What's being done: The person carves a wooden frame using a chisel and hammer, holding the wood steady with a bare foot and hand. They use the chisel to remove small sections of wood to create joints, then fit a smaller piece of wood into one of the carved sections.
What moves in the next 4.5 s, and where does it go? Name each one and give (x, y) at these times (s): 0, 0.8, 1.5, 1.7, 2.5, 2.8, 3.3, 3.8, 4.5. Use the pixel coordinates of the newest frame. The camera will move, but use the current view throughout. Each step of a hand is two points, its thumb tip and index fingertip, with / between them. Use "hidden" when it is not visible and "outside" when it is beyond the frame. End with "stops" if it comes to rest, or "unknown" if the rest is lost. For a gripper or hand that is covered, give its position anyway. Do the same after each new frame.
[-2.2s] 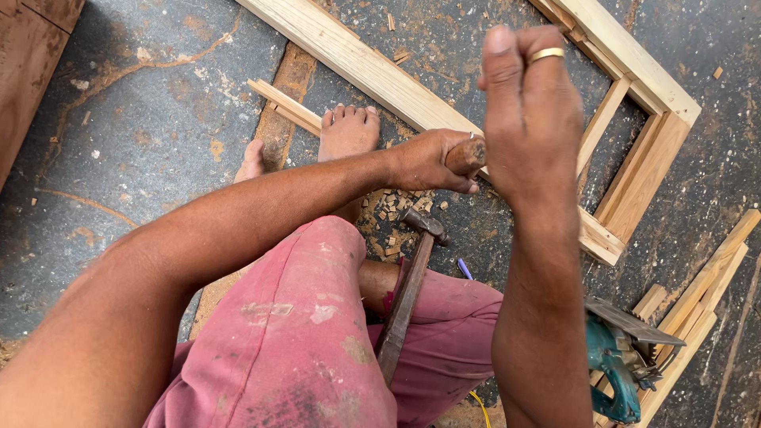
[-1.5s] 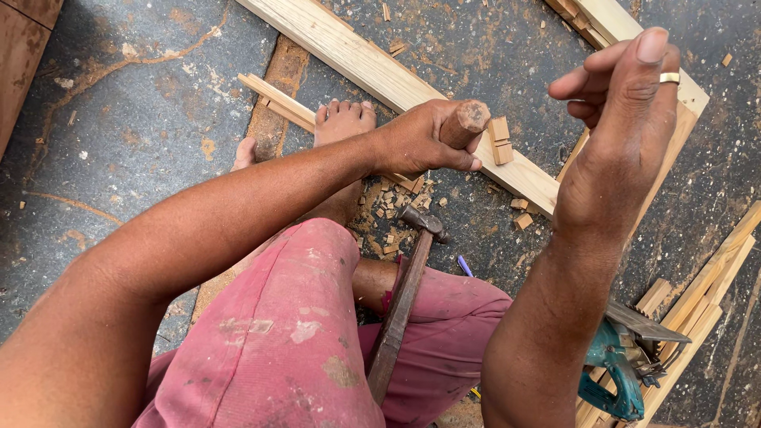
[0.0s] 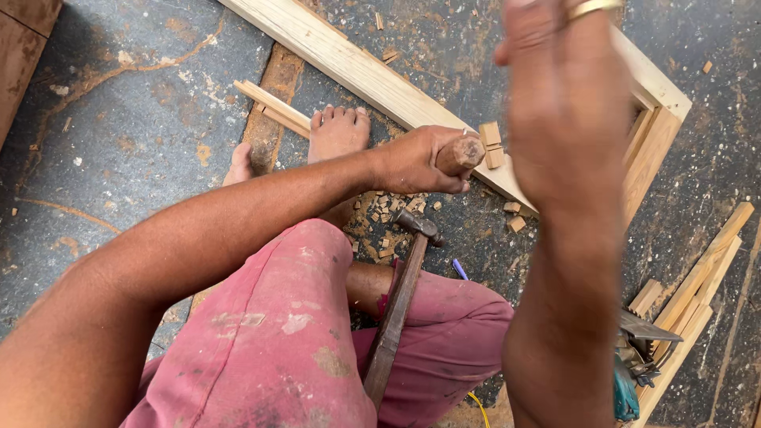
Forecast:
wooden-handled chisel: (455, 157) (447, 103) (477, 106) (477, 104) (479, 105) (478, 107) (479, 108) (467, 135) (484, 100)
left hand: (464, 181)/(471, 162) (491, 117)/(487, 58) (499, 134)/(490, 125) (499, 132)/(492, 123) (499, 134)/(493, 126) (499, 138)/(495, 128) (499, 139)/(494, 128) (480, 178)/(495, 160) (516, 129)/(507, 92)

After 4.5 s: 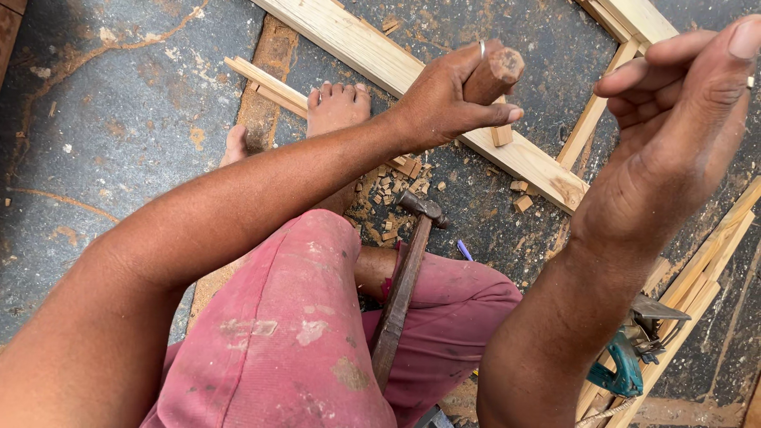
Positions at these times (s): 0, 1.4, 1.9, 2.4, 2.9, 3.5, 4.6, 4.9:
wooden-handled chisel: (483, 86) (439, 155) hidden hidden hidden (477, 90) (420, 120) (436, 114)
narrow wooden strip: (297, 99) (297, 99) (297, 99) (297, 99) (297, 99) (297, 99) (367, 139) (369, 135)
left hand: (516, 117)/(507, 77) (462, 190)/(469, 156) (461, 169)/(467, 134) (454, 159)/(462, 134) (453, 159)/(461, 127) (521, 67)/(495, 65) (281, 109)/(276, 93) (286, 106)/(288, 90)
right hand: (709, 108)/(629, 97) (438, 30)/(444, 58) (430, 22)/(440, 48) (414, 31)/(436, 55) (416, 33)/(433, 54) (497, 116)/(484, 93) (408, 155)/(416, 155) (416, 148)/(424, 149)

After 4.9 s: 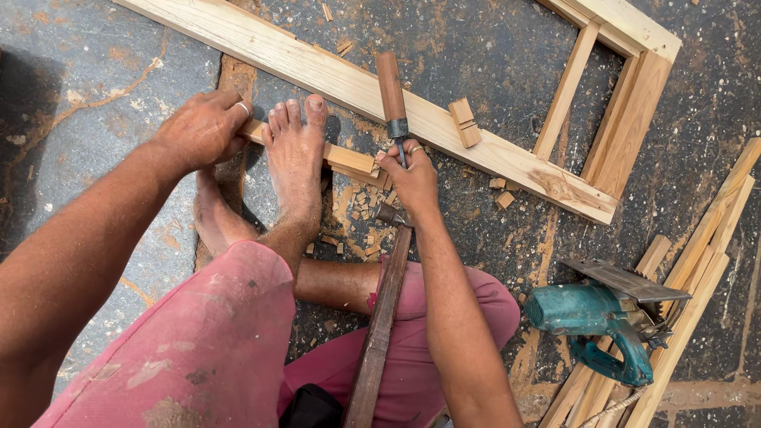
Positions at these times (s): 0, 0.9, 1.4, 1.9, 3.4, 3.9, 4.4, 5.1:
wooden-handled chisel: (396, 122) (444, 117) (427, 147) (420, 149) stops
narrow wooden strip: (327, 155) (321, 155) (321, 161) (321, 156) (208, 129) stops
left hand: (242, 137)/(241, 121) (256, 148)/(255, 129) (252, 152)/(245, 134) (250, 147)/(248, 130) (416, 190)/(434, 157) (420, 184)/(437, 156) (412, 175)/(418, 152) (417, 184)/(436, 154)
right hand: (381, 159)/(390, 159) (429, 153)/(425, 138) (407, 167)/(409, 155) (399, 169)/(401, 156) (396, 172)/(400, 178) (437, 173)/(455, 133) (348, 48)/(377, 71) (485, 39)/(461, 43)

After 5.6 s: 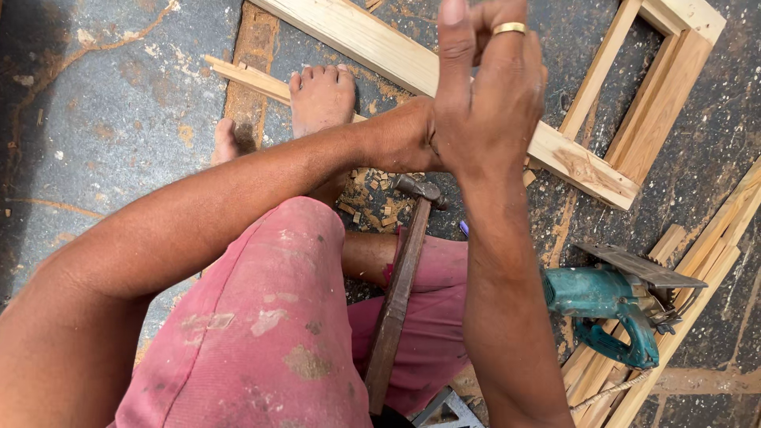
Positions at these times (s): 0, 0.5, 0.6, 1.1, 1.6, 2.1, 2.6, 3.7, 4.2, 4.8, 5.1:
wooden-handled chisel: (458, 136) (448, 140) (446, 141) (458, 119) (441, 126) (460, 115) (464, 105) (488, 94) (484, 122) (482, 125) (465, 114)
left hand: (465, 168)/(486, 126) (466, 167)/(488, 133) (461, 165)/(478, 137) (461, 163)/(470, 137) (458, 159)/(471, 141) (458, 156)/(474, 129) (480, 145)/(477, 118) (495, 130)/(513, 80) (491, 168)/(510, 109) (487, 172)/(503, 117) (479, 171)/(501, 118)
right hand: (462, 19)/(465, 49) (444, 20)/(459, 37) (488, 25)/(486, 46) (572, 41)/(539, 36) (464, 1)/(472, 26) (510, 1)/(497, 40) (612, 18)/(549, 26) (690, 84)/(603, 61) (680, 94)/(597, 70) (683, 101)/(596, 71) (472, 4)/(473, 31)

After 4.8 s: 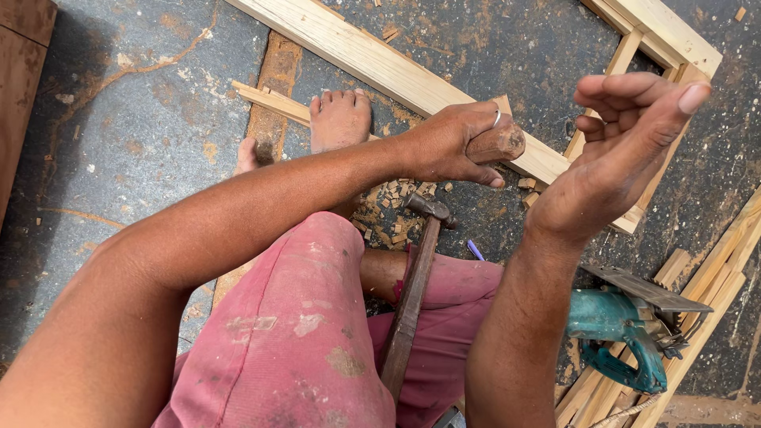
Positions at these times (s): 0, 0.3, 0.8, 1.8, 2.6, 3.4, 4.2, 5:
wooden-handled chisel: (491, 145) (475, 134) (448, 115) (485, 188) (493, 209) stops
narrow wooden strip: (301, 112) (301, 112) (301, 112) outside (390, 61) (373, 142) (544, 61) (526, 85)
small notched wood block: (502, 108) (502, 108) (502, 108) (502, 108) (502, 108) (518, 127) hidden (488, 107)
left hand: (496, 189)/(512, 137) (488, 188)/(510, 138) (481, 138)/(490, 100) outside outside (333, 138)/(324, 125) (535, 110)/(529, 90) (525, 123)/(519, 108)
right hand: (682, 131)/(600, 100) (485, 38)/(484, 59) (494, 57)/(492, 76) (473, 197)/(491, 181) (433, 184)/(422, 164) (499, 149)/(498, 138) (574, 177)/(576, 169) (562, 170)/(562, 164)

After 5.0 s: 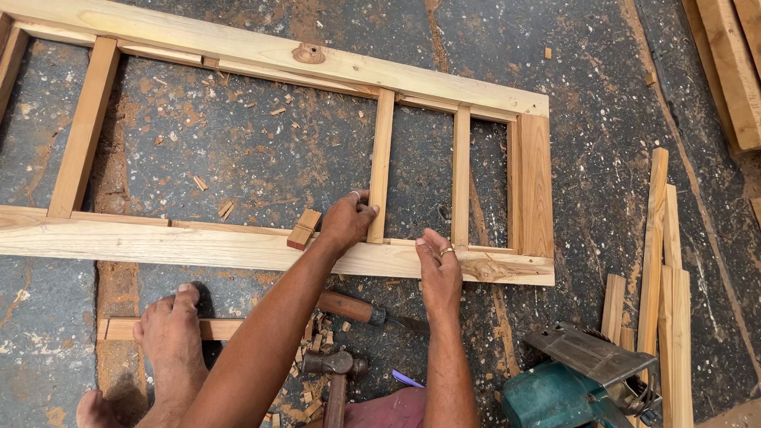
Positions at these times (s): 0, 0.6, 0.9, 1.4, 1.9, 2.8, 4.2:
narrow wooden strip: (380, 164) (383, 164) (384, 163) (381, 163) (388, 149) stops
narrow wooden strip: (212, 329) (212, 329) (212, 329) (212, 329) (212, 329) (191, 322) (135, 306)
small notched wood block: (304, 228) (304, 228) (304, 228) (304, 228) (304, 228) (273, 223) (234, 298)
left hand: (376, 209)/(370, 195) (374, 208)/(371, 197) (378, 211)/(366, 195) (373, 209)/(363, 208) (313, 213)/(294, 199) (84, 315)/(79, 275) (81, 334)/(86, 308)
right hand: (420, 243)/(426, 232) (417, 244)/(421, 234) (417, 244)/(420, 235) (416, 243)/(419, 234) (420, 239)/(422, 228) (271, 226)/(295, 210) (239, 310)/(243, 286)

